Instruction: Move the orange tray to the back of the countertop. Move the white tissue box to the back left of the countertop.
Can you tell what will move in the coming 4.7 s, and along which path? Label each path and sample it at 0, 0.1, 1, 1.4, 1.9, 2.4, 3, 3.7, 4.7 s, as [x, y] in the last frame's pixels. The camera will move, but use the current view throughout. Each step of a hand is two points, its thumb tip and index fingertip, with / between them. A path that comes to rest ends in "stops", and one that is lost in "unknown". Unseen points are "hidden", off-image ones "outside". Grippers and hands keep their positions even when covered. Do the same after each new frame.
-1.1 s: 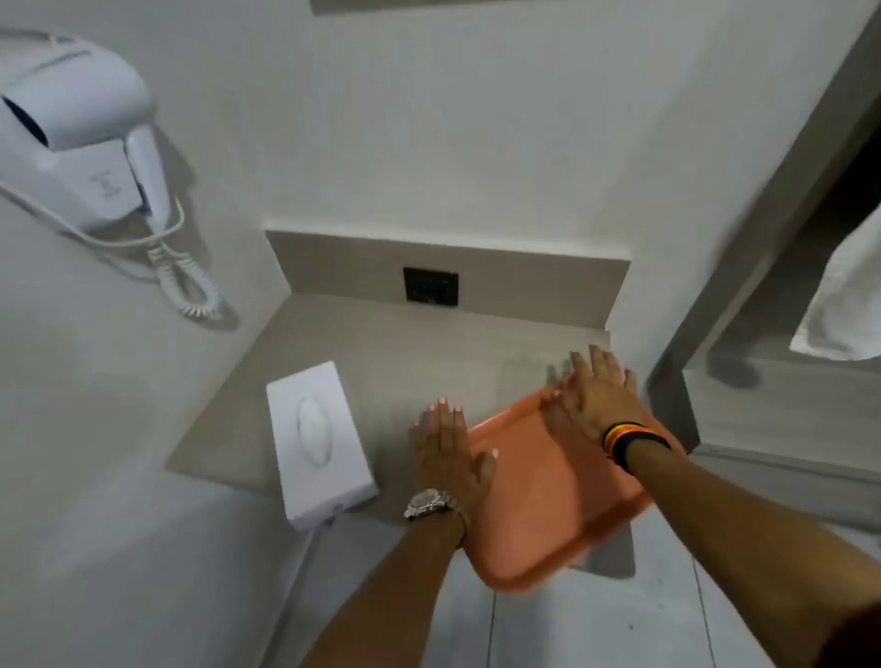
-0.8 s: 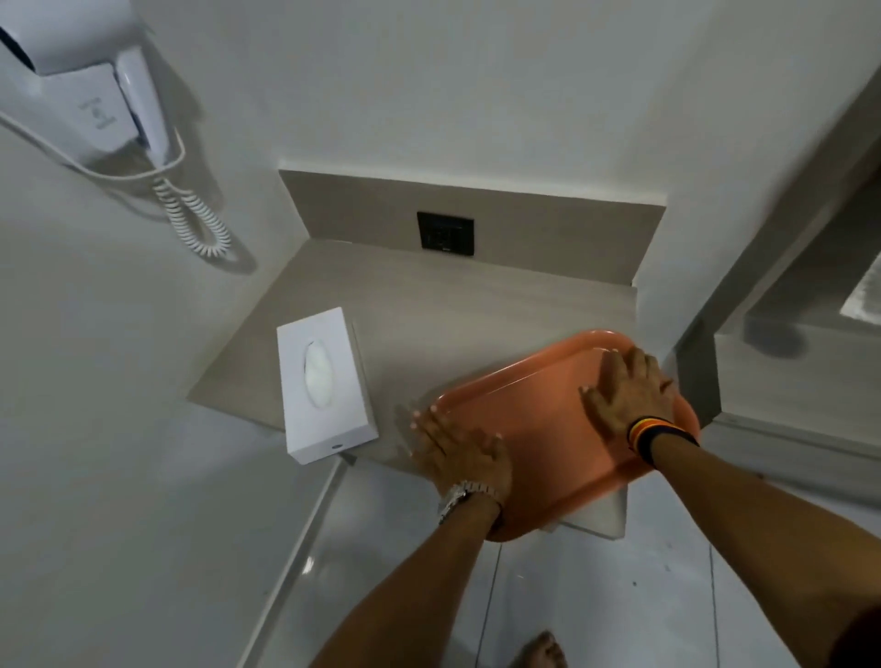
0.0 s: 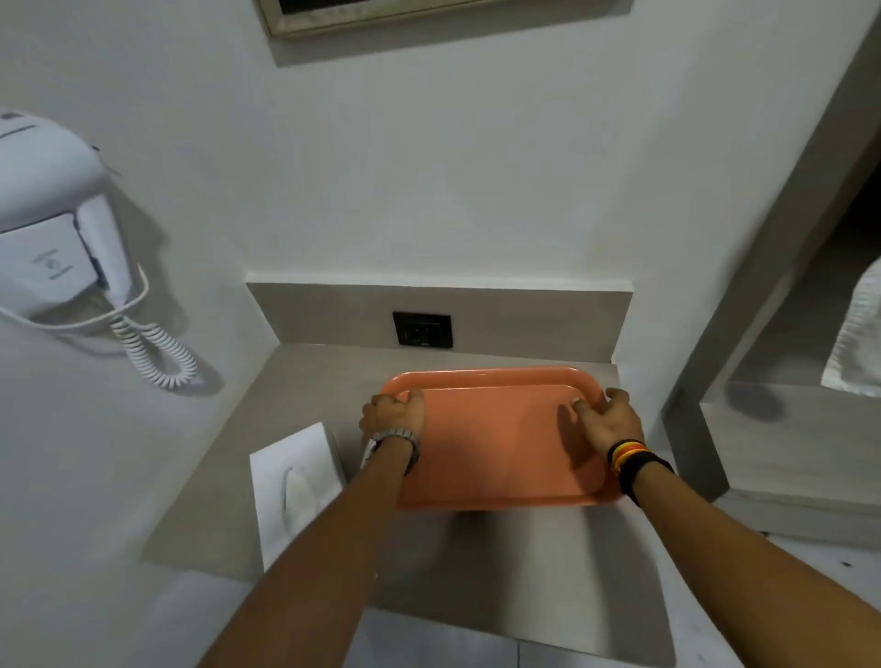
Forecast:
orange tray: [498, 441] [489, 432] [467, 409] [466, 410] [462, 399] stops
white tissue box: [299, 501] [299, 501] [299, 501] [299, 501] [299, 501] [321, 511] [313, 508] [273, 409] [264, 400]
left hand: [413, 390]/[387, 403] [401, 378]/[387, 392] [433, 452]/[405, 420] [435, 473]/[393, 448] [424, 456]/[388, 429] [302, 470]/[265, 460] [265, 509]/[277, 518] [233, 389]/[232, 402] [290, 484]/[265, 448]
right hand: [574, 402]/[606, 395] [561, 393]/[591, 391] [492, 467]/[517, 434] [504, 497]/[526, 455] [496, 484]/[516, 440] [364, 475]/[383, 421] [304, 521]/[326, 481] [266, 406]/[294, 393] [319, 528]/[335, 479]

